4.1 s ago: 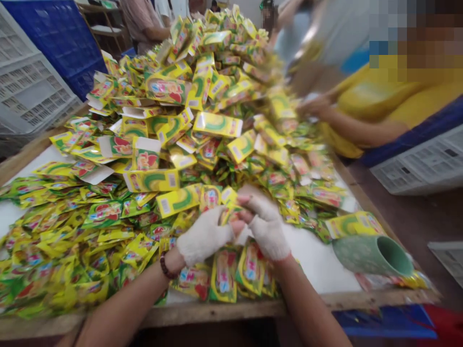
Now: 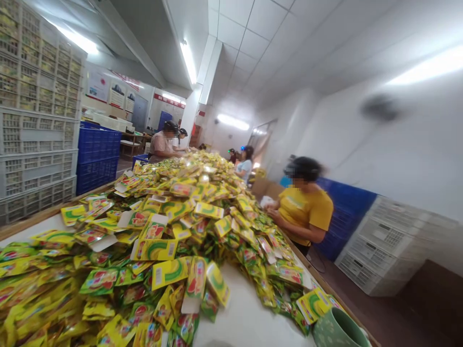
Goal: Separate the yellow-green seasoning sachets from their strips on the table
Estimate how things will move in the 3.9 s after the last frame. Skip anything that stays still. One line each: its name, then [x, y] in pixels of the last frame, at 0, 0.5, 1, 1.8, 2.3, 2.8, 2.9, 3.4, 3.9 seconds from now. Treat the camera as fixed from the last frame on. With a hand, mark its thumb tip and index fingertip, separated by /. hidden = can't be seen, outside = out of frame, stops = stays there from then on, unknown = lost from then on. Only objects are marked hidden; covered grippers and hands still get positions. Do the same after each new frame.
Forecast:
yellow-green seasoning box with red picture: [196, 280] [196, 280] [196, 280] [196, 280] [196, 280] [196, 280] [196, 280] [196, 280] [179, 298]
bunch of small yellow-green sachets: hidden hidden hidden [222, 318] [226, 314] [232, 312] [233, 313] [229, 316] [238, 329]

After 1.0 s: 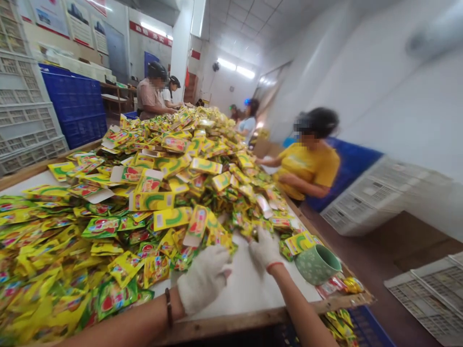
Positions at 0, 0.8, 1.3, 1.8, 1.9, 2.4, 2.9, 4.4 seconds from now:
yellow-green seasoning box with red picture: [196, 225] [196, 225] [196, 225] [196, 225] [196, 225] [196, 225] [179, 241] [220, 255]
bunch of small yellow-green sachets: hidden [219, 253] [222, 251] [228, 249] [228, 250] [225, 252] [233, 261] [225, 255]
right hand: [247, 235]/[251, 227] [223, 245]/[226, 247] [237, 245]/[235, 245] [245, 246]/[247, 249] [241, 246]/[241, 247] [227, 247]/[229, 239] [233, 247]/[231, 254] [222, 258]/[217, 255]

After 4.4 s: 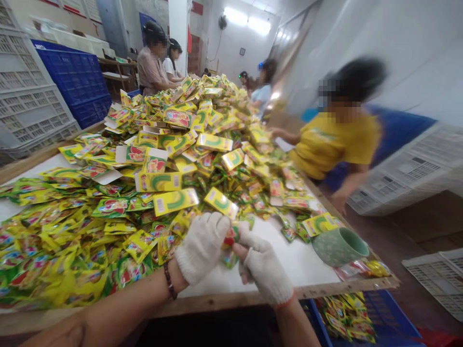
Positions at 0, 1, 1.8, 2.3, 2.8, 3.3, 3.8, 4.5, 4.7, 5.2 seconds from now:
yellow-green seasoning box with red picture: [231, 237] [231, 268] [235, 268] [258, 252] hidden hidden hidden hidden hidden hidden
yellow seasoning box with green arc: [221, 202] [221, 202] [221, 202] [221, 202] [221, 202] [221, 202] [221, 202] [219, 199] [230, 209] [229, 220]
bunch of small yellow-green sachets: hidden hidden hidden [244, 218] [247, 218] [234, 238] [235, 241] [248, 229] [250, 229] [253, 231]
left hand: [229, 238]/[227, 229] [240, 250]/[238, 242] [234, 253]/[235, 265] [220, 227]/[218, 229] [218, 225]/[222, 223] [234, 227]/[225, 238] [239, 230]/[233, 237] [238, 229]/[241, 216] [228, 216]/[239, 205] [229, 231]/[234, 212]
right hand: [234, 241]/[228, 237] [247, 245]/[243, 242] [246, 254]/[239, 252] [266, 237]/[261, 236] [245, 222]/[249, 219] [242, 240]/[239, 230] [246, 236]/[244, 225] [246, 232]/[247, 220] [250, 227]/[251, 219] [253, 228]/[252, 224]

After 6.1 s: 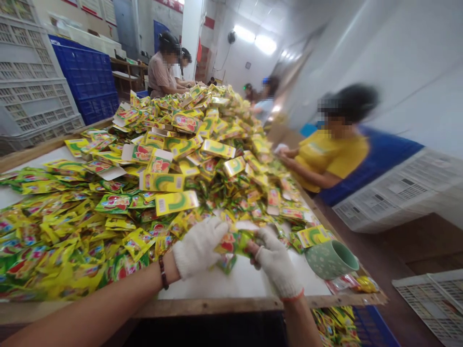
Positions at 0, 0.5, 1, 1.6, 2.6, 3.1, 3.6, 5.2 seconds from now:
yellow seasoning box with green arc: [229, 242] [230, 241] [231, 262] [231, 274] [231, 273] [288, 266] [296, 268] [296, 268]
bunch of small yellow-green sachets: hidden hidden hidden hidden hidden [228, 261] [242, 260] [229, 250]
left hand: [223, 249]/[228, 231] [224, 247]/[230, 231] [235, 248]/[233, 233] [234, 256]/[236, 252] [229, 252]/[230, 256] [211, 266]/[211, 262] [218, 243]/[219, 246] [224, 255]/[235, 242]
right hand: [244, 240]/[246, 239] [240, 243]/[237, 238] [248, 245]/[252, 238] [245, 253]/[241, 256] [251, 263]/[243, 256] [275, 245]/[271, 243] [243, 257]/[246, 258] [241, 243]/[240, 247]

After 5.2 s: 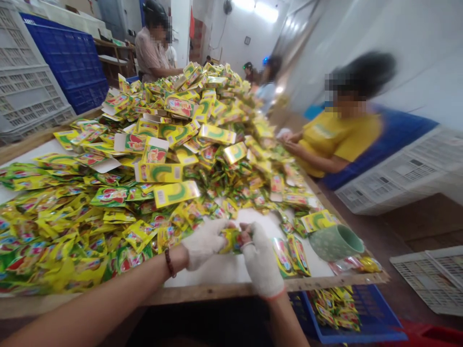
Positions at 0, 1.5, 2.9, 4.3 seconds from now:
yellow seasoning box with green arc: [176, 193] [220, 232] [226, 236] [235, 244]
bunch of small yellow-green sachets: [232, 239] [237, 239] [242, 235] hidden
left hand: [227, 244]/[238, 230] [223, 226]/[220, 234] [218, 240]/[227, 219] [232, 238]/[234, 226]
right hand: [244, 231]/[243, 236] [240, 232]/[236, 227] [248, 229]/[247, 236] [251, 241]/[243, 234]

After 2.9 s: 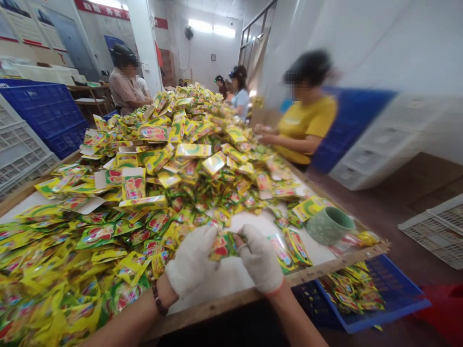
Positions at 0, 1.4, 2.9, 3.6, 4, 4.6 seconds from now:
yellow seasoning box with green arc: [221, 247] [230, 254] [232, 273] [276, 247] [287, 251] [287, 251]
left hand: [214, 253]/[219, 230] [225, 248]/[226, 235] [228, 253]/[226, 267] [184, 233]/[185, 228] [194, 218]/[191, 219] [192, 217]/[189, 219]
right hand: [238, 235]/[240, 242] [243, 247]/[233, 241] [238, 248]/[237, 255] [261, 220]/[260, 220] [225, 231]/[224, 230] [217, 234]/[220, 229]

